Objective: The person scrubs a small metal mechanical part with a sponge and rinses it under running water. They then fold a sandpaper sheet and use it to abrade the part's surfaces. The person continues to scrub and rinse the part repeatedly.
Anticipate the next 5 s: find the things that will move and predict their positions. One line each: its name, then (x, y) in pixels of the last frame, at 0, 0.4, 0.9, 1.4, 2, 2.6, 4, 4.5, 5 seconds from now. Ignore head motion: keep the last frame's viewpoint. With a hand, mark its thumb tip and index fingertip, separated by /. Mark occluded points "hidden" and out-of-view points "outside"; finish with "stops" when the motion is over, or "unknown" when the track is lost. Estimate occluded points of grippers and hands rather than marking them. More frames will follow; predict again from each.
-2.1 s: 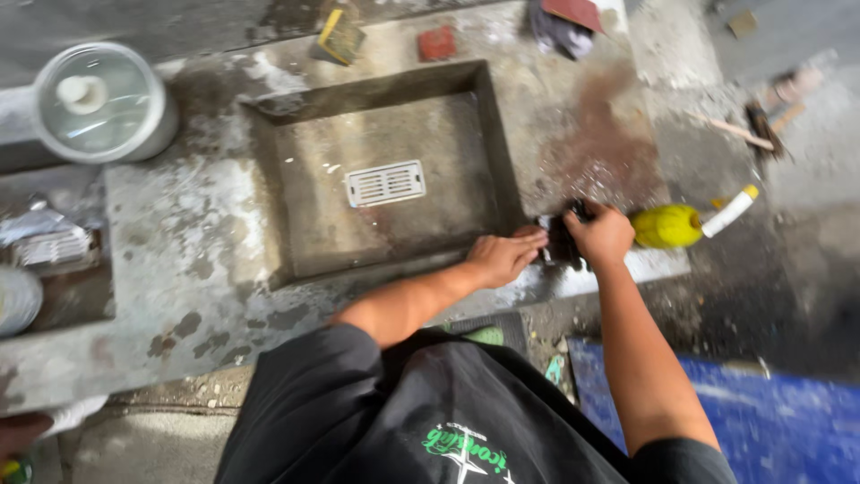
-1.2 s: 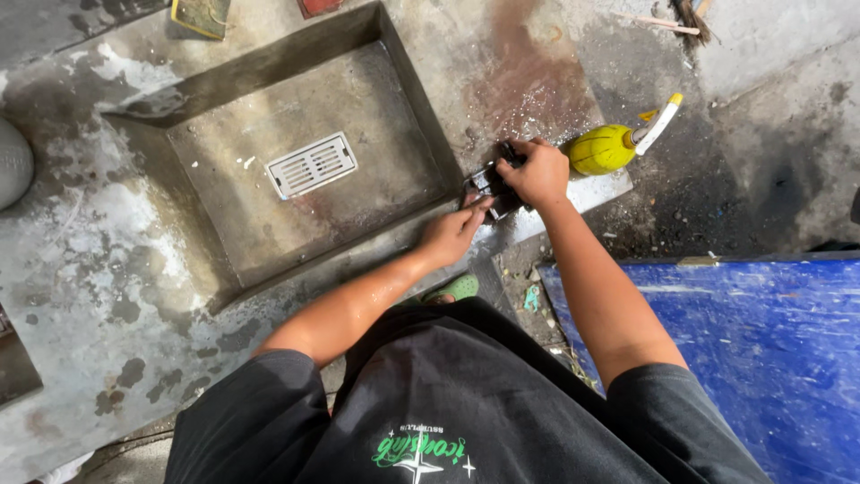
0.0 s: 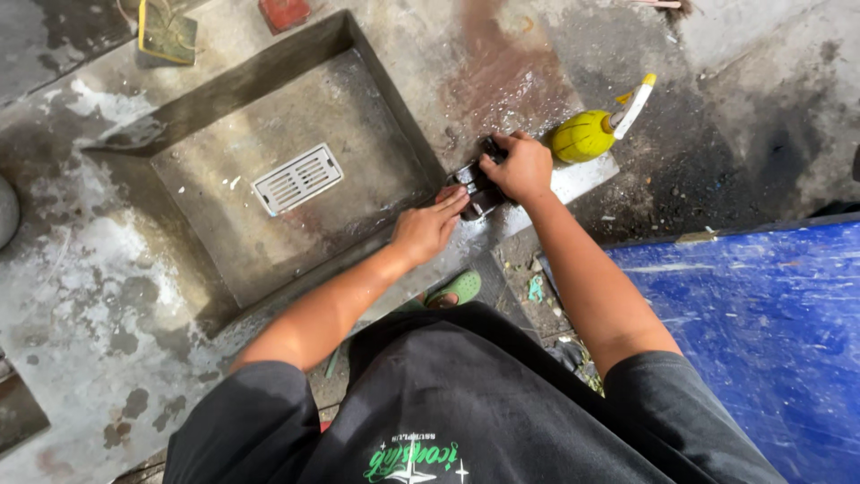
small worn red sandpaper piece: (453, 196) (461, 205) (468, 211) (453, 202) (457, 205) (462, 208) (463, 205) stops
left hand: (462, 215)/(473, 192) (465, 220)/(469, 212) (481, 219)/(486, 202) (466, 220)/(475, 196) (460, 223)/(470, 200) (471, 220)/(481, 201) (462, 219)/(471, 200) (463, 213)/(467, 208) (464, 209)/(473, 197)

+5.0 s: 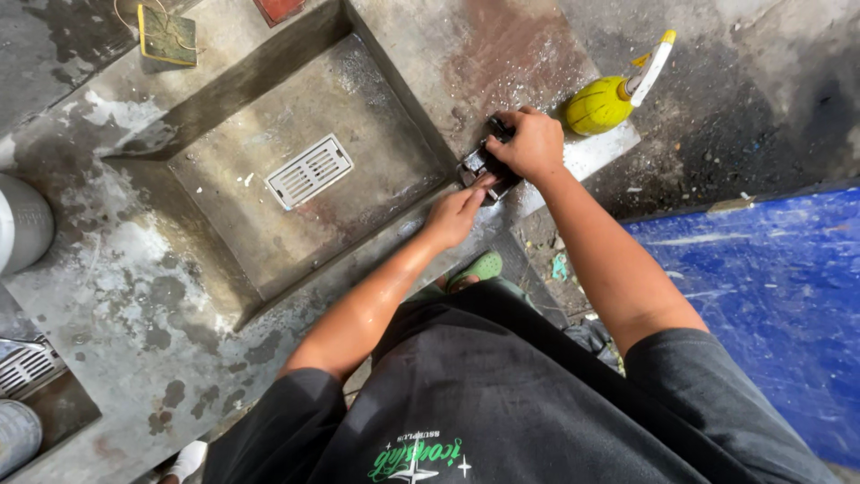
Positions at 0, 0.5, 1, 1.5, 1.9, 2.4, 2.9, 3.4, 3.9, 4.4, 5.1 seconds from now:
black metal mechanical part: (489, 165) (493, 163) (492, 165) (493, 165) (496, 166) (499, 176) (489, 187) (459, 222) (460, 219) (466, 211) (456, 189)
small worn red sandpaper piece: (482, 183) (474, 193) (475, 180) (470, 188) (469, 185) (467, 184) (429, 175) (422, 202) (443, 216) (331, 224) (377, 188)
left hand: (479, 190)/(489, 177) (473, 204)/(483, 180) (474, 201)/(485, 177) (470, 208)/(483, 177) (473, 206)/(484, 180) (460, 220)/(474, 198) (404, 193)/(427, 190) (412, 235)/(418, 227) (440, 240)/(448, 228) (322, 247)/(329, 241) (298, 181)/(281, 155)
right hand: (492, 141)/(500, 117) (491, 136)/(502, 112) (491, 139)/(501, 114) (494, 139)/(503, 115) (497, 140)/(508, 116) (496, 149)/(506, 124) (487, 163)/(494, 136) (465, 203)/(482, 174) (463, 198)/(479, 173) (480, 221)/(502, 183) (461, 197)/(482, 167)

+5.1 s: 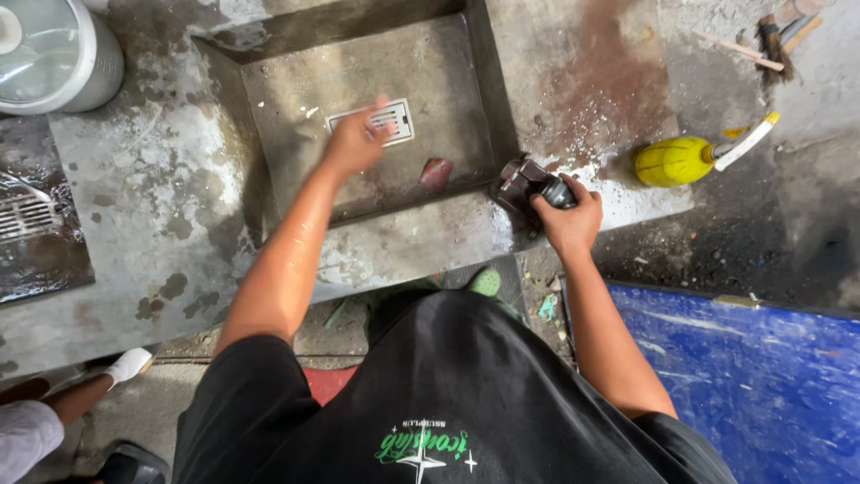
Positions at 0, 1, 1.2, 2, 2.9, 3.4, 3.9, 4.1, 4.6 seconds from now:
black metal mechanical part: (532, 190) outside outside (459, 75) (468, 109) (471, 87) (468, 94) stops
right hand: (535, 198)/(563, 178) outside outside (459, 79)/(476, 38) (467, 112)/(485, 74) (475, 97)/(488, 58) (473, 105)/(486, 69) (476, 105)/(489, 69) (468, 101)/(485, 65)

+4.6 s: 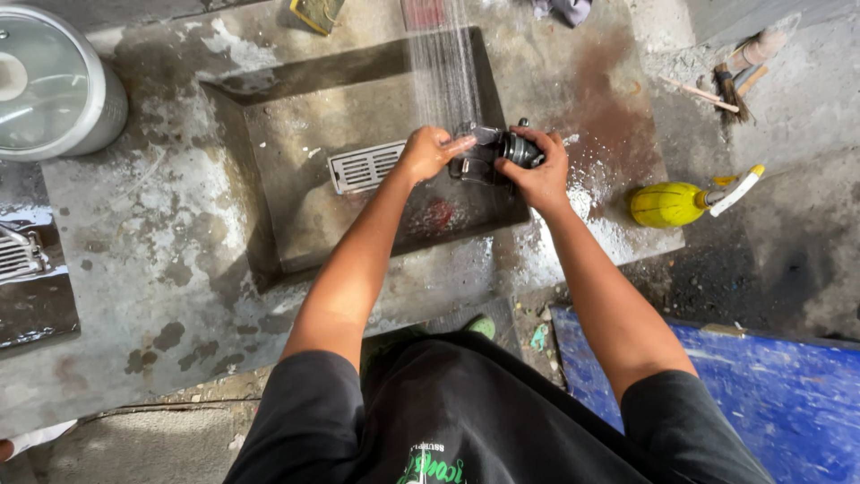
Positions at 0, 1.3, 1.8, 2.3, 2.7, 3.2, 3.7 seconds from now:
black metal mechanical part: (492, 152) (495, 149) (464, 145) (435, 150) (446, 150) (470, 159) (474, 170)
left hand: (471, 147)/(443, 157) (471, 145)/(457, 159) (450, 130)/(464, 137) (421, 163)/(427, 149) (432, 160)/(430, 145) (458, 156)/(460, 151) (473, 145)/(484, 155)
right hand: (500, 164)/(515, 132) (499, 161)/(513, 129) (469, 145)/(487, 118) (430, 110)/(429, 105) (468, 116)/(470, 108) (493, 141)/(507, 137) (495, 181)/(507, 148)

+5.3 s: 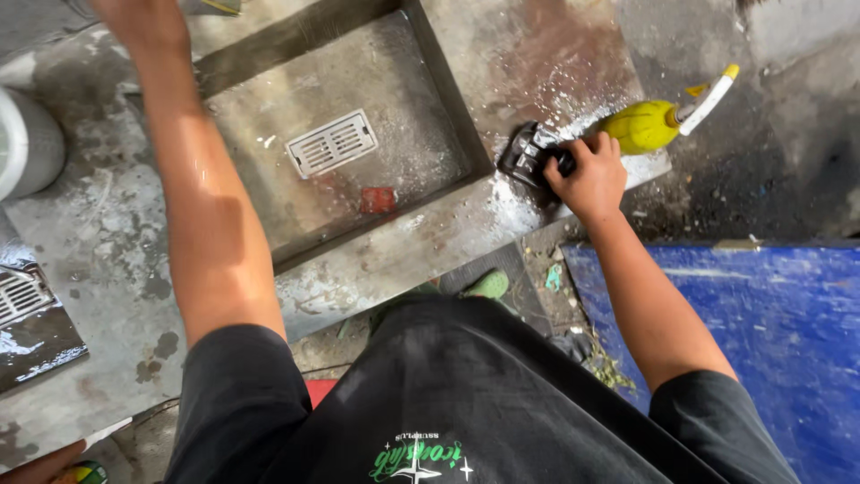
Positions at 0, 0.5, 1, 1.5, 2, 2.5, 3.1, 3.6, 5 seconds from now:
black metal mechanical part: (537, 159) (530, 167) (530, 166) (514, 192) stops
red sandpaper sheet with yellow backing: hidden hidden outside (559, 101) (645, 245) (609, 263) (555, 268) (554, 270) (560, 305)
right hand: (551, 162)/(564, 151) (562, 133)/(563, 118) (570, 134)/(572, 118) (593, 153)/(597, 136) (626, 207)/(626, 192) (607, 219)/(610, 200) (568, 229)/(579, 215) (558, 218)/(559, 214) (585, 188)/(582, 189)

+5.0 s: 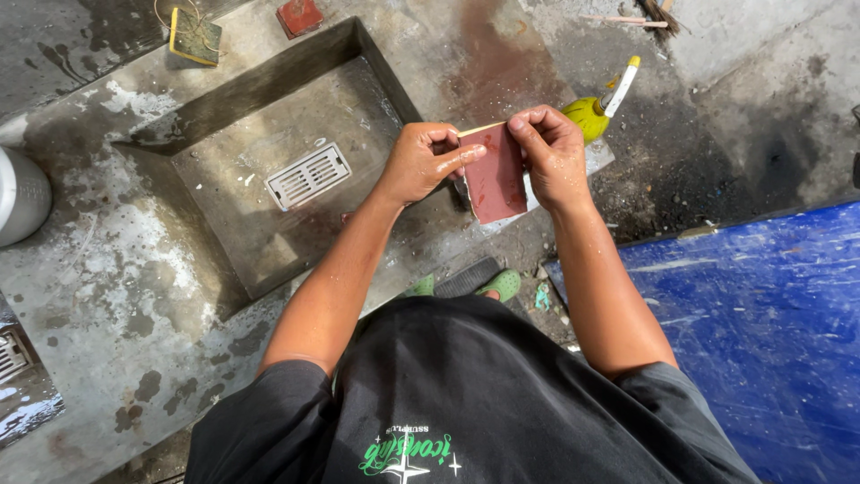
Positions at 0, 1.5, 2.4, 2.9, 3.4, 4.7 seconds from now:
small worn red sandpaper piece: (354, 221) (354, 221) hidden hidden hidden (343, 68)
red sandpaper sheet with yellow backing: (493, 172) (514, 148) (464, 149) (463, 169) (462, 167) (528, 138)
left hand: (480, 151)/(466, 160) (508, 166)/(500, 171) (442, 132)/(440, 144) (447, 137)/(444, 143) (448, 127)/(447, 135) (327, 44)/(322, 49)
right hand: (517, 122)/(516, 126) (541, 166)/(542, 162) (492, 169)/(500, 161) (495, 138)/(507, 135) (495, 125)/(502, 123) (549, 135)/(555, 138)

